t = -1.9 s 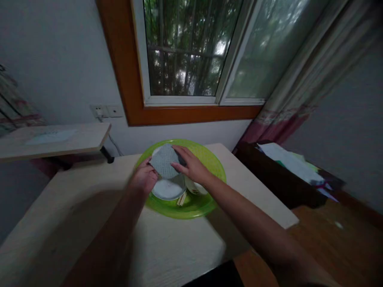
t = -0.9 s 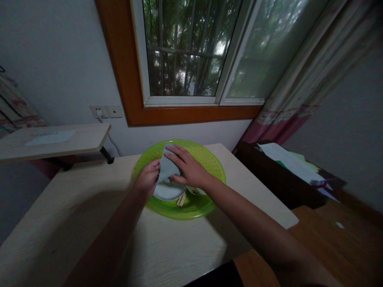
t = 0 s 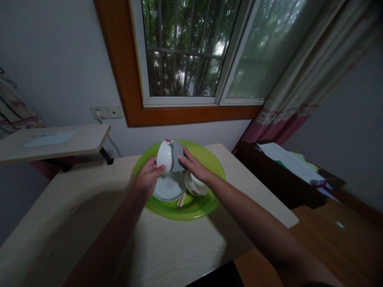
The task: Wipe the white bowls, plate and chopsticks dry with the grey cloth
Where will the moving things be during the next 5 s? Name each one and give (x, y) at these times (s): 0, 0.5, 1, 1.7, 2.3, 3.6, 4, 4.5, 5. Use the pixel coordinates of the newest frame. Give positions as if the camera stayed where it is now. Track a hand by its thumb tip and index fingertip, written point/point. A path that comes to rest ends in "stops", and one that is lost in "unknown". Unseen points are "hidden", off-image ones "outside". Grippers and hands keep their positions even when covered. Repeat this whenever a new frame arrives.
white bowl with flower pattern: (167, 157) (171, 161) (169, 163) (169, 160) (170, 159) (172, 165) (173, 165) (173, 160) (171, 159)
grey cloth: (178, 156) (179, 161) (178, 160) (175, 161) (174, 161) (176, 162) (183, 165) (185, 156) (183, 154)
left hand: (168, 166)/(166, 159) (175, 178)/(173, 159) (172, 170)/(173, 159) (173, 172)/(173, 163) (176, 174)/(175, 164) (176, 175)/(177, 166) (176, 174)/(177, 164) (173, 171)/(173, 162) (170, 170)/(168, 159)
right hand: (179, 157)/(175, 143) (175, 170)/(177, 144) (173, 175)/(174, 146) (180, 167)/(168, 154) (178, 168)/(170, 161) (179, 165)/(170, 160) (183, 156)/(177, 153) (185, 149)/(181, 150) (173, 177)/(178, 142)

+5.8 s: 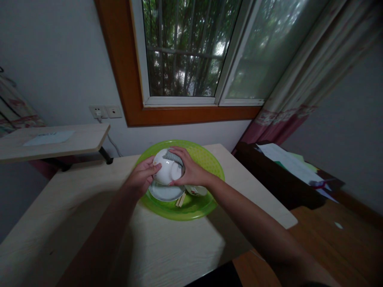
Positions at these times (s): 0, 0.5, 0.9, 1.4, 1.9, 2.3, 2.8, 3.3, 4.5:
grey cloth: (175, 158) (167, 159) (175, 157) (171, 157) (170, 164) (178, 162) (171, 168) (170, 168) (180, 170)
left hand: (163, 165)/(165, 156) (168, 173)/(165, 164) (169, 174)/(167, 166) (169, 174)/(167, 166) (170, 177)/(167, 169) (170, 176)/(168, 168) (163, 168)/(164, 157) (161, 163)/(162, 153) (158, 161)/(159, 151)
right hand: (171, 187)/(170, 151) (171, 179)/(162, 158) (181, 167)/(174, 150) (178, 166)/(170, 151) (177, 166)/(168, 153) (183, 160)/(177, 147) (179, 172)/(173, 154) (177, 183)/(169, 164) (183, 165)/(180, 161)

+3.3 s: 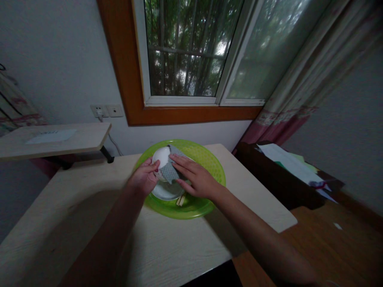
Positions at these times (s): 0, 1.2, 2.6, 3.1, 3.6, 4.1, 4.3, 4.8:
grey cloth: (171, 167) (182, 170) (178, 165) (177, 171) (177, 173) (180, 174) stops
right hand: (178, 182)/(170, 164) (184, 165)/(181, 160) (179, 175)/(173, 160) (182, 177)/(173, 166) (182, 173)/(174, 167) (181, 169)/(175, 165) (182, 173)/(173, 167) (182, 169)/(176, 165)

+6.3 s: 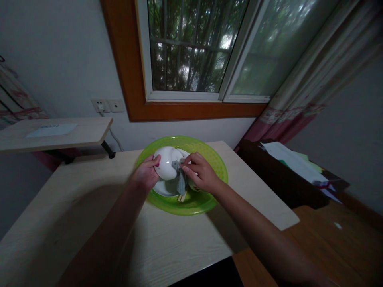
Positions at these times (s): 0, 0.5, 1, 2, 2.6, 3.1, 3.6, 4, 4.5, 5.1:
white bowl with flower pattern: (167, 163) (166, 162) (167, 162) (166, 162) (171, 166) (168, 164) (172, 166) (174, 161) (175, 160) (177, 163)
grey cloth: (180, 175) (180, 170) (180, 169) (178, 174) (184, 172) (180, 179) (180, 177) (186, 169) (179, 182) (185, 172)
left hand: (162, 156)/(165, 151) (163, 156)/(164, 148) (164, 157)/(164, 151) (162, 155)/(163, 150) (174, 164)/(173, 157) (170, 160)/(169, 155) (175, 166)/(174, 158) (175, 167)/(172, 159) (176, 168)/(173, 161) (180, 175)/(177, 167)
right hand: (184, 170)/(178, 169) (183, 164)/(178, 158) (182, 168)/(178, 162) (181, 173)/(176, 165) (186, 164)/(179, 159) (182, 180)/(173, 179) (184, 166)/(179, 161) (190, 156)/(187, 153) (181, 174)/(176, 171) (189, 159)/(185, 156)

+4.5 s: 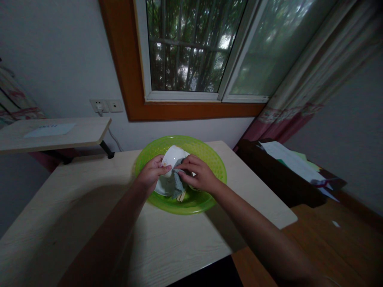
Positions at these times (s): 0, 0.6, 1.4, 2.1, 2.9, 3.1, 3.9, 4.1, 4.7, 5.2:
grey cloth: (178, 182) (184, 172) (182, 173) (180, 178) (183, 178) (180, 179) (186, 168) (184, 169) (189, 173) (200, 177)
left hand: (175, 168)/(172, 161) (179, 175)/(176, 167) (178, 178)/(181, 171) (176, 175)/(182, 167) (176, 175)/(183, 168) (175, 175)/(182, 169) (174, 166)/(174, 158) (170, 162)/(170, 153) (165, 159)/(169, 147) (170, 162)/(175, 157)
right hand: (180, 174)/(175, 170) (188, 159)/(184, 156) (186, 163)/(182, 160) (182, 172)/(177, 169) (186, 164)/(180, 159) (182, 172)/(176, 167) (191, 154)/(189, 153) (190, 156)/(187, 155) (194, 155)/(193, 157) (198, 152)/(197, 154)

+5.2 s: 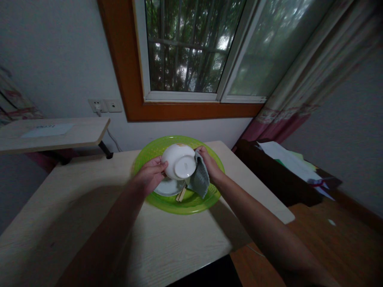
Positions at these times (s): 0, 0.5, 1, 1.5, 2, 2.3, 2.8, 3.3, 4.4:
white bowl with flower pattern: (179, 162) (178, 164) (172, 164) (166, 163) stops
grey cloth: (199, 177) (199, 171) (187, 163) (173, 156) (178, 155) (169, 159) (170, 172) (173, 175) (173, 175)
left hand: (169, 162)/(174, 157) (174, 174)/(173, 161) (173, 177)/(168, 167) (170, 172)/(164, 163) (170, 172)/(166, 164) (171, 171)/(170, 165) (168, 172)/(170, 162) (168, 172)/(172, 162) (169, 174)/(172, 163)
right hand: (197, 152)/(196, 155) (193, 149)/(192, 151) (185, 149)/(185, 147) (176, 163)/(172, 158) (181, 157)/(174, 150) (172, 170)/(163, 164) (170, 170)/(164, 164) (171, 167)/(168, 164) (177, 158)/(176, 159)

